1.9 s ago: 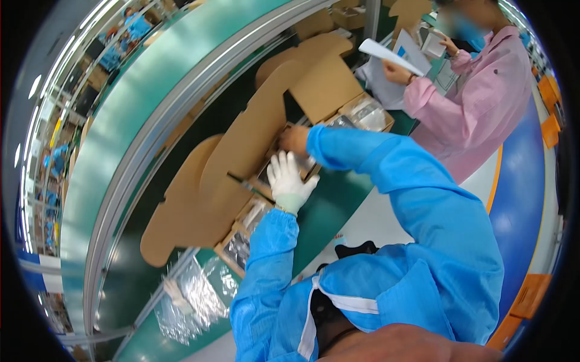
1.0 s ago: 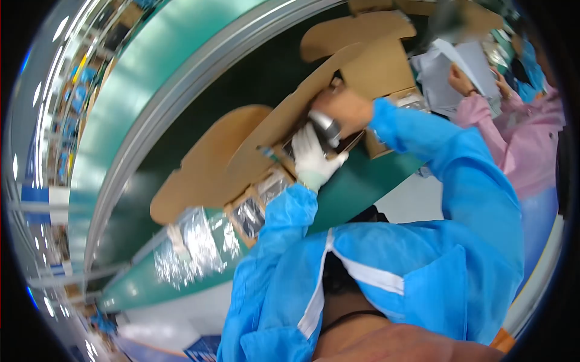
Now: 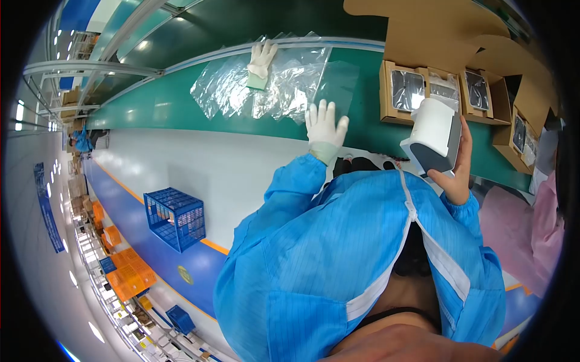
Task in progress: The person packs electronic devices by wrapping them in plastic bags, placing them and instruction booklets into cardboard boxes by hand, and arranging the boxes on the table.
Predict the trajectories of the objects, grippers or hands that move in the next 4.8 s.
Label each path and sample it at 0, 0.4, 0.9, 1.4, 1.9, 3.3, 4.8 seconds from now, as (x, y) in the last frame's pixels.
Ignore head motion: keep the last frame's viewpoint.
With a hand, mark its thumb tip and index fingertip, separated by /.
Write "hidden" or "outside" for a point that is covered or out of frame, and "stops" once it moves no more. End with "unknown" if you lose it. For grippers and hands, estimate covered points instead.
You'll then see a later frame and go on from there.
white and gray device: (433, 138) (400, 159) (401, 160) (395, 166) hidden (347, 125) (352, 102)
clear plastic bag: (335, 91) (339, 91) (343, 104) (343, 106) (345, 105) (341, 93) (345, 93)
left hand: (344, 118)/(331, 104) (341, 109)/(336, 108) (354, 123)/(345, 118) (349, 120)/(346, 122) (351, 119)/(346, 118) (337, 106)/(337, 108) (334, 96)/(336, 102)
right hand: (431, 169)/(462, 115) (394, 186)/(428, 143) (395, 188)/(430, 148) (390, 192)/(422, 154) unknown

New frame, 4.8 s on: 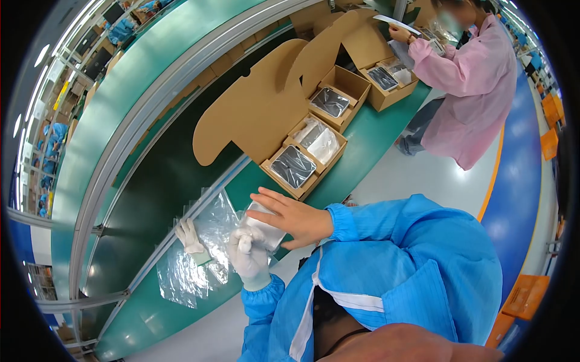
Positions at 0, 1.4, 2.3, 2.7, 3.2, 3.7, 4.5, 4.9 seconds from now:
white and gray device: (265, 226) (265, 224) (262, 231) (250, 248) (282, 276) (320, 283) (350, 198) (373, 121)
clear plastic bag: (254, 228) (257, 228) (259, 235) (251, 246) (280, 268) (318, 279) (341, 193) (372, 122)
left hand: (249, 237)/(255, 238) (254, 229)/(257, 231) (245, 221)/(249, 221) (223, 238)/(226, 234) (252, 258)/(265, 231) (314, 245)/(310, 241) (348, 213)/(323, 176) (367, 118)/(358, 108)
right hand: (286, 243)/(248, 213) (264, 215)/(266, 201) (245, 210)/(247, 203) (250, 236)/(237, 227) (248, 249)/(241, 244) (301, 269)/(281, 249) (345, 165)/(339, 162) (387, 108)/(382, 101)

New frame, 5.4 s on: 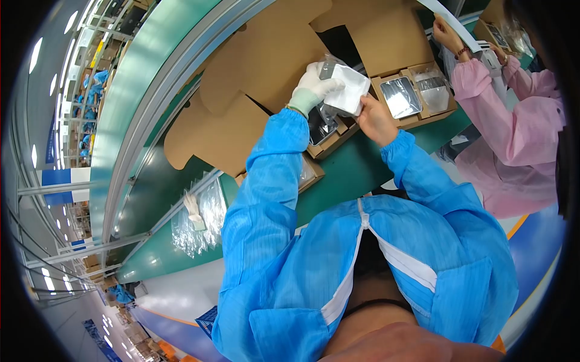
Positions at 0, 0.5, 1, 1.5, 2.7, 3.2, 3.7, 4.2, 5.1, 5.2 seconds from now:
white and gray device: (344, 88) (353, 107) (346, 107) (346, 107) (343, 116) (231, 179) (178, 222) (195, 215) hidden hidden
clear plastic bag: (343, 85) (353, 105) (346, 105) (346, 105) (342, 115) (231, 176) (178, 220) (195, 214) hidden hidden
open cardboard box: (333, 122) (333, 122) (333, 115) (338, 109) (331, 129) (224, 191) (174, 232) (188, 221) (182, 227) (182, 227)
open cardboard box: (304, 174) (304, 174) (304, 174) (286, 168) (271, 185) (202, 229) (169, 256) (178, 237) (165, 238) (165, 238)
open cardboard box: hidden hidden hidden hidden hidden hidden hidden (221, 115) (326, 25) (329, 23)
left hand: (339, 83)/(322, 66) (347, 107)/(338, 80) (319, 167)/(303, 148) (251, 185)/(251, 181) (237, 209)/(229, 199) (177, 252)/(181, 245) (150, 270)/(152, 266) (162, 241)/(166, 237) (282, 187)/(284, 182) (289, 179)/(290, 173)
right hand: (361, 94)/(350, 88) (362, 118)/(361, 116) (344, 83)/(342, 70) (334, 91)/(350, 77) (341, 99)/(337, 101) (222, 165)/(224, 164) (169, 213)/(171, 209) (191, 209)/(195, 195) (354, 35)/(352, 20) (357, 32)/(353, 21)

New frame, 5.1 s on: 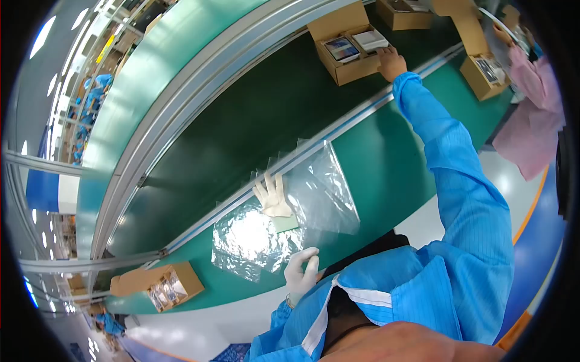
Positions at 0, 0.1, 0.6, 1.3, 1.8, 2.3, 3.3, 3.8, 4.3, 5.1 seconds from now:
open cardboard box: (355, 54) (357, 52) (416, 95) (509, 119) hidden hidden hidden hidden hidden hidden
open cardboard box: (405, 13) (405, 13) (405, 13) (405, 13) (405, 13) (405, 13) (428, 123) stops
white and gray device: hidden hidden hidden (422, 7) (422, 7) (422, 7) (458, 95) (470, 86) (511, 162) (452, 180)
left hand: (311, 259)/(313, 252) (323, 250)/(324, 243) (364, 167)/(351, 151) (463, 110)/(454, 106) unknown
right hand: (380, 67)/(379, 49) (381, 63)/(378, 51) (440, 110)/(441, 105) (498, 121)/(497, 109) unknown

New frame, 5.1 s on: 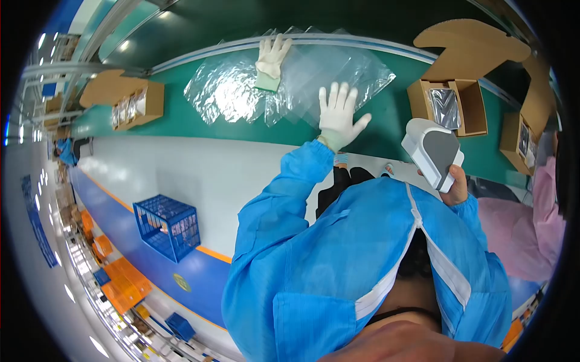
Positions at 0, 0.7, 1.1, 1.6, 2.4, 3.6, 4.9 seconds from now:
white and gray device: (433, 154) (432, 167) (436, 174) (451, 174) (387, 137) (407, 141) (420, 178)
clear plastic bag: (353, 80) (363, 91) (364, 98) (373, 116) (374, 103) (400, 125) (432, 164)
left hand: (369, 119)/(359, 93) (378, 145)/(382, 116) (383, 124)/(375, 112) (377, 132)/(375, 131) (365, 123)/(364, 124) (404, 110)/(409, 105) (388, 186)/(414, 134)
right hand: (450, 165)/(435, 146) (447, 183)/(439, 159) (447, 189)/(448, 157) (462, 191)/(454, 154) (375, 155)/(396, 117) (404, 116)/(403, 102) (490, 143)/(489, 143)

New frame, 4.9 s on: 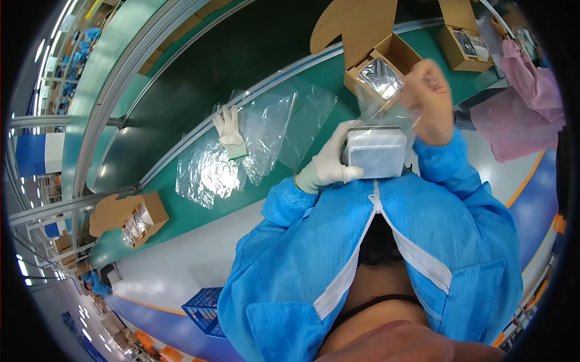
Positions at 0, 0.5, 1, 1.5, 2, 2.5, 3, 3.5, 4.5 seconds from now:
open cardboard box: (385, 72) (385, 72) (385, 72) (385, 72) (385, 72) (385, 72) (391, 70) (311, 99) (142, 218)
white and gray device: (375, 152) (418, 133) (442, 120) (429, 58) (411, 61) (416, 65) (404, 62) (338, 82) (147, 212)
clear plastic bag: (381, 134) (419, 125) (442, 117) (427, 56) (411, 60) (415, 64) (402, 61) (335, 84) (146, 212)
left hand: (360, 175)/(359, 121) (409, 150)/(405, 107) (437, 133)/(421, 89) (431, 59)/(394, 33) (412, 51)/(396, 26) (418, 60)/(410, 32) (371, 89)/(347, 94) (285, 136)/(259, 127) (132, 229)/(132, 223)
right hand: (410, 81)/(411, 81) (412, 98)/(408, 89) (434, 100)/(431, 81) (434, 56)/(422, 51) (421, 58)/(410, 58) (435, 64)/(429, 54) (400, 42)/(393, 45) (343, 56)/(332, 62) (144, 211)/(143, 210)

